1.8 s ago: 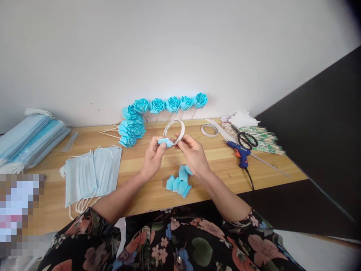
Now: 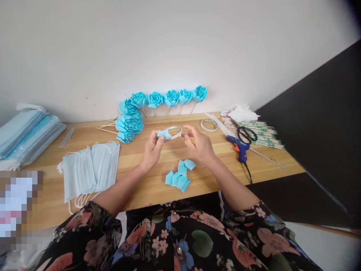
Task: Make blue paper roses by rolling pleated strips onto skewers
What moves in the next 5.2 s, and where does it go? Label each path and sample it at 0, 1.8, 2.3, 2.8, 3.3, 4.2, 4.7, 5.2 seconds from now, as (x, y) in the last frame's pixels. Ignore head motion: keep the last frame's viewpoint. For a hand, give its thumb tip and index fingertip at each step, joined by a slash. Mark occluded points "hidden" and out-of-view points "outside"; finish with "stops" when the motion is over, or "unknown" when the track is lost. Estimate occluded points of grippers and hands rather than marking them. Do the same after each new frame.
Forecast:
thin white tape roll: (173, 133) (171, 129) (174, 131) (175, 132) (174, 132) (175, 143) (177, 149) (175, 149)
small blue paper petal: (164, 135) (154, 127) (156, 129) (156, 129) (158, 130) (173, 144) stops
black-handled scissors: (244, 132) (244, 121) (198, 156) (195, 154) (195, 154) (210, 153) (215, 152) (215, 152)
left hand: (164, 135)/(165, 137) (156, 127)/(155, 131) (158, 128)/(158, 132) (158, 128)/(158, 133) (160, 130)/(160, 133) (175, 145)/(173, 146) stops
right hand: (186, 137)/(181, 127) (238, 115)/(231, 114) (198, 146)/(177, 151) (195, 142)/(176, 147) (189, 146)/(176, 149) unknown

